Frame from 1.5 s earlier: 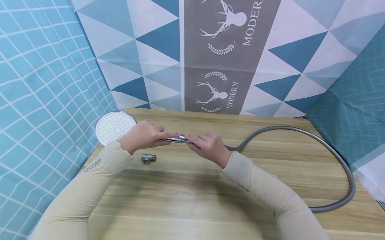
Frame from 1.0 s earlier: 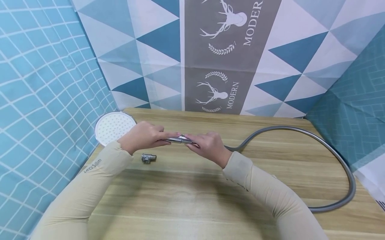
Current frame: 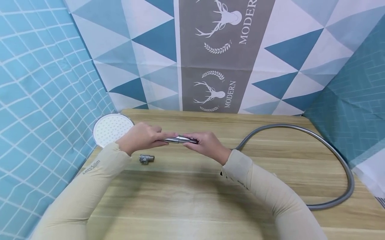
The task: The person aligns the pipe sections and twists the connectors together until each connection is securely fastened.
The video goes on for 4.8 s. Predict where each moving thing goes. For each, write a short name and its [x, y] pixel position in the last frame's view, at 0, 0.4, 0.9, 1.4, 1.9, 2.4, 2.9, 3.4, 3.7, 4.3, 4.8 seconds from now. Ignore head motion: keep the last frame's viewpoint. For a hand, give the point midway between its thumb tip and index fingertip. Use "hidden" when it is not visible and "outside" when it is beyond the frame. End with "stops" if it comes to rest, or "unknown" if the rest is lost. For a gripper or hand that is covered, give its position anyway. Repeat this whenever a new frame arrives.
chrome shower head with white face: [115, 131] [114, 129] [116, 130] [118, 130] [115, 129] [115, 131] [114, 129] [119, 129] [121, 135] [122, 139] [124, 138]
gray flexible shower hose: [325, 142] [323, 142] [325, 142] [325, 143] [324, 142] [321, 142] [317, 142] [316, 141] [323, 142] [320, 140] [318, 140]
left hand: [168, 140] [168, 138] [168, 139] [171, 140] [168, 138] [167, 138] [160, 139] [158, 139] [157, 143] [155, 148] [155, 150]
right hand: [180, 141] [178, 141] [180, 141] [182, 142] [178, 141] [178, 142] [171, 139] [165, 139] [165, 142] [165, 147] [167, 150]

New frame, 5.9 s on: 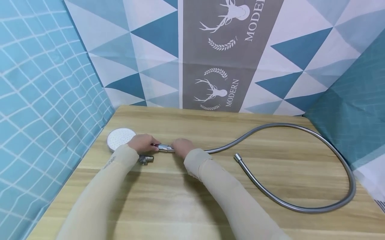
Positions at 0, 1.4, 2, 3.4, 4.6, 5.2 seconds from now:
gray flexible shower hose: [327, 143] [337, 145] [331, 143] stops
left hand: [155, 149] [156, 144] [140, 148] [143, 161] [141, 163] [138, 164]
right hand: [172, 151] [211, 153] [238, 154] [237, 161] [236, 161] [233, 161]

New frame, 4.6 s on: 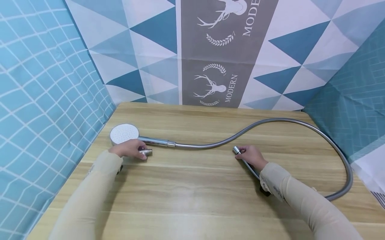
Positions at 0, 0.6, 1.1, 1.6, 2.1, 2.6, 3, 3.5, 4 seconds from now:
gray flexible shower hose: [326, 137] [325, 137] [324, 136] [322, 136] [320, 134] [320, 134] [316, 130] [313, 128] [312, 126]
small metal angle valve: [145, 153] [143, 152] [150, 144] [156, 140] [165, 136] [171, 134] [179, 135] [184, 135] [187, 139]
left hand: [141, 157] [139, 157] [148, 150] [153, 143] [162, 138] [169, 138] [176, 139] [182, 138] [186, 142]
right hand: [234, 155] [231, 155] [230, 155] [225, 150] [221, 151] [213, 147] [209, 146] [209, 146] [206, 149]

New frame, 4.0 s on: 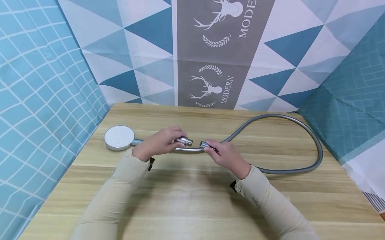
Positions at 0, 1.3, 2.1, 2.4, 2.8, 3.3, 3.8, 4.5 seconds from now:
small metal angle valve: [183, 141] [190, 144] stops

